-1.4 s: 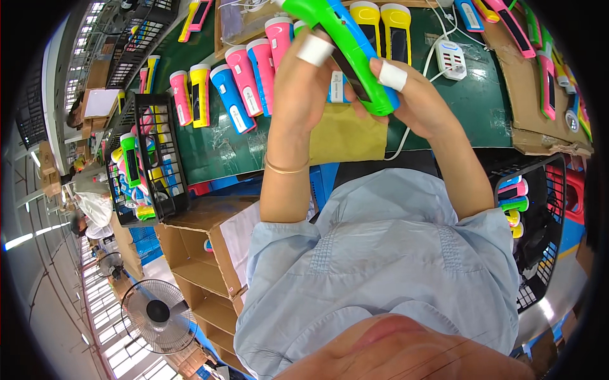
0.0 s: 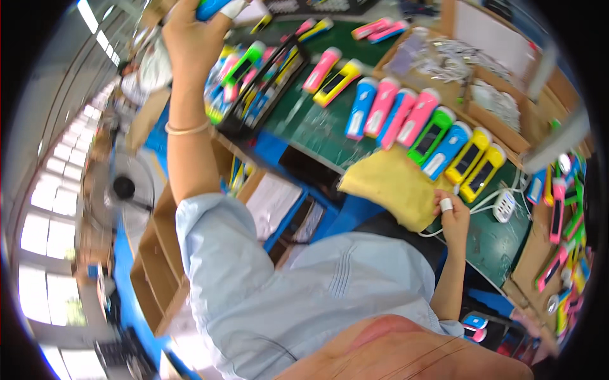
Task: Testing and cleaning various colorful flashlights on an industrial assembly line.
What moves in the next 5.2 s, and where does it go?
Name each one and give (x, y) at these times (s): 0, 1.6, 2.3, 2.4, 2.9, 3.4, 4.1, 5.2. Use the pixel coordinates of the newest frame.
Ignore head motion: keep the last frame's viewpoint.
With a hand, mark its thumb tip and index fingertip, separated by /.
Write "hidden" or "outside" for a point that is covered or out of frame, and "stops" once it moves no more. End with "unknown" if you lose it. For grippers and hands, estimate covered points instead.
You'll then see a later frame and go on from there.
blue and pink flashlight: (388, 32) (384, 28) (408, 220) (411, 200) (431, 191) (434, 157) (424, 161) (402, 202)
white charging cable: (436, 231) (465, 219) (454, 224) (460, 218) (434, 240) (442, 232) (462, 211) (436, 236)
left hand: (238, 5)/outside (389, 27)/(388, 33) (431, 216)/(441, 192) (437, 190)/(440, 188) (461, 159)/(465, 178) (470, 134)/(448, 104) (432, 124)/(457, 144) (428, 190)/(444, 184)
right hand: (444, 198)/(437, 193) (434, 220)/(432, 211) (413, 216)/(427, 198) (424, 217)/(432, 201) (453, 225)/(453, 212) (464, 211)/(462, 203) (420, 227)/(426, 211) (451, 217)/(444, 216)

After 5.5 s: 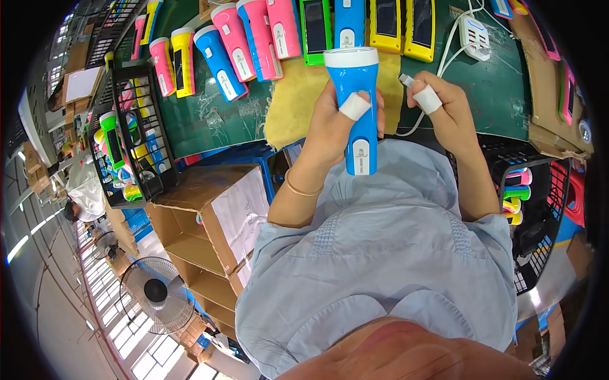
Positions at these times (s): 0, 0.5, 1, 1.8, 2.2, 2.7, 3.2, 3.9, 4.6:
blue and pink flashlight: (356, 112) (362, 93) (360, 71) (396, 103) (394, 74) (389, 88) (396, 106) stops
white charging cable: (415, 127) (410, 132) (405, 134) (419, 39) (392, 14) (436, 108) (438, 95) (435, 101) (437, 96)
left hand: (365, 94)/(369, 75) (389, 102)/(359, 55) (386, 90)/(342, 44) (428, 122)/(403, 78) (418, 101)/(393, 64) (418, 124)/(404, 71) (412, 129)/(374, 65) (401, 113)/(391, 91) (403, 119)/(386, 82)
right hand: (415, 89)/(410, 94) (394, 94)/(393, 97) (383, 78)/(400, 84) (359, 119)/(390, 61) (378, 86)/(398, 46) (386, 122)/(374, 59) (387, 144)/(390, 61) (416, 137)/(382, 66) (407, 142)/(379, 64)

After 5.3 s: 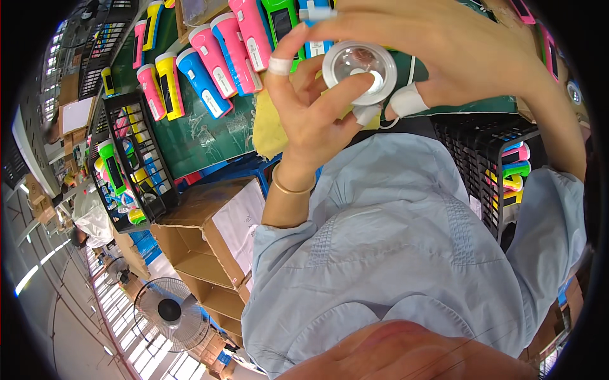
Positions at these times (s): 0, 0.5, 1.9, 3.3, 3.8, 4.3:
blue and pink flashlight: (358, 76) (351, 79) (361, 49) (320, 45) (363, 68) (356, 123)
white charging cable: (411, 74) (412, 91) (406, 93) (400, 106) (398, 106) (402, 95)
left hand: (373, 92)/(367, 75) (323, 35)/(365, 41) (360, 68)/(334, 38) (233, 10)/outside (381, 67)/(343, 27) (381, 151)/(356, 134)
right hand: (410, 86)/(353, 41) outside/(354, 6) (345, 16)/(362, 21) (349, 48)/(335, 61) (383, 50)/(370, 33) (329, 110)/(342, 87)

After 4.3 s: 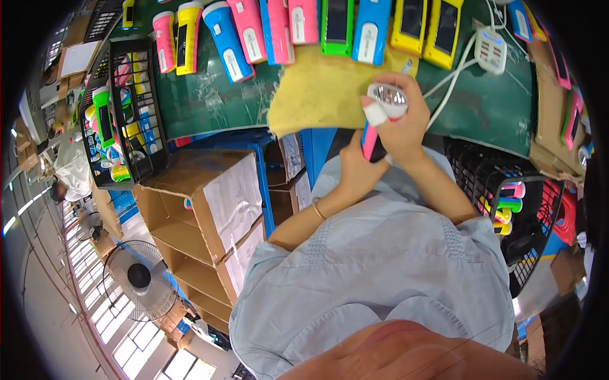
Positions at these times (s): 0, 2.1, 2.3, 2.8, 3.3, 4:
blue and yellow flashlight: hidden (442, 117) (416, 144) (390, 86) (357, 17) (383, 50)
white charging cable: (438, 110) (483, 36) (484, 61) (429, 117) (434, 111) (436, 129)
left hand: (394, 155)/(374, 131) (383, 114)/(407, 98) (431, 140)/(429, 116) (395, 52)/(412, 53) outside (383, 11)/(397, 19)
right hand: (361, 102)/(381, 84) (473, 69)/(468, 64) (422, 80)/(420, 57) (451, 90)/(448, 62) (468, 76)/(450, 62) (420, 75)/(419, 65)

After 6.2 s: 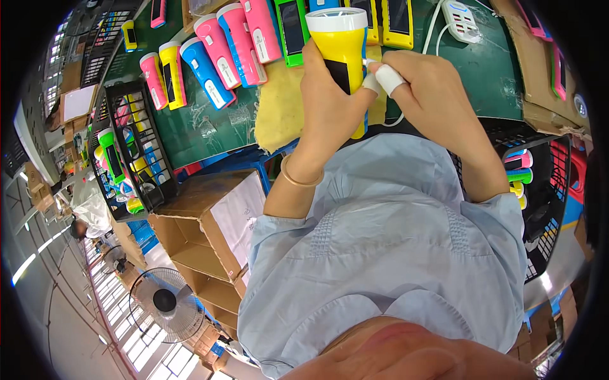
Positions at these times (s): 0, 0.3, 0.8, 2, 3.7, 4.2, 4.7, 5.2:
blue and yellow flashlight: (346, 68) (324, 65) (345, 57) (330, 53) hidden hidden hidden hidden
pink and yellow flashlight: hidden hidden hidden hidden outside outside (387, 91) (348, 74)
white charging cable: (398, 121) (400, 110) (401, 116) (412, 96) hidden (419, 64) outside (407, 108)
white USB charging hub: (461, 22) (461, 22) (461, 22) (461, 22) hidden (485, 13) (468, 19) (468, 19)
left hand: (376, 83)/(336, 42) (339, 48)/(316, 30) (261, 35)/(308, 11) (368, 47)/(346, 27) outside outside (343, 103)/(391, 73) (328, 34)/(367, 37)
right hand: (381, 73)/(385, 75) (416, 74)/(397, 59) (357, 73)/(340, 49) (368, 8)/(374, 13) unknown

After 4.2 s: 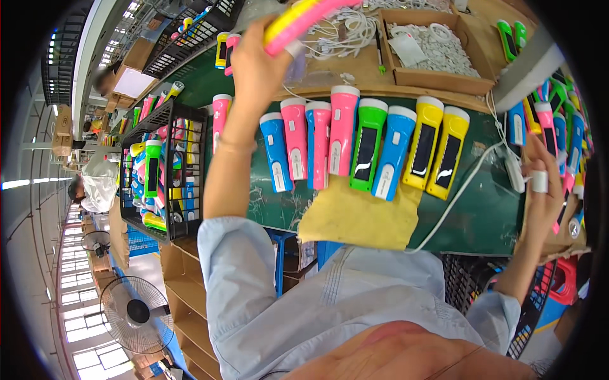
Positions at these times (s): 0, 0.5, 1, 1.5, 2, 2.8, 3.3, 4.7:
pink and yellow flashlight: (303, 19) (424, 238) (396, 213) (394, 184) (400, 201) (377, 199) (394, 223) (386, 188)
white charging cable: (447, 211) (487, 168) (425, 242) (426, 239) (421, 253) (455, 214) (420, 246) (426, 244)
white USB charging hub: (515, 173) (498, 193) stops
left hand: (306, 43)/(285, 20) (388, 242)/(425, 217) (398, 179)/(421, 185) (418, 159)/(395, 121) (404, 167)/(420, 164) (349, 204)/(394, 173) (401, 245)/(396, 206) (371, 169)/(388, 154)
right hand: (541, 169)/(543, 143) (463, 213)/(462, 198) (446, 214)/(446, 196) (452, 213)/(446, 190) (421, 207)/(422, 200) (384, 243)/(406, 217) (429, 222)/(423, 218) (453, 217)/(445, 193)

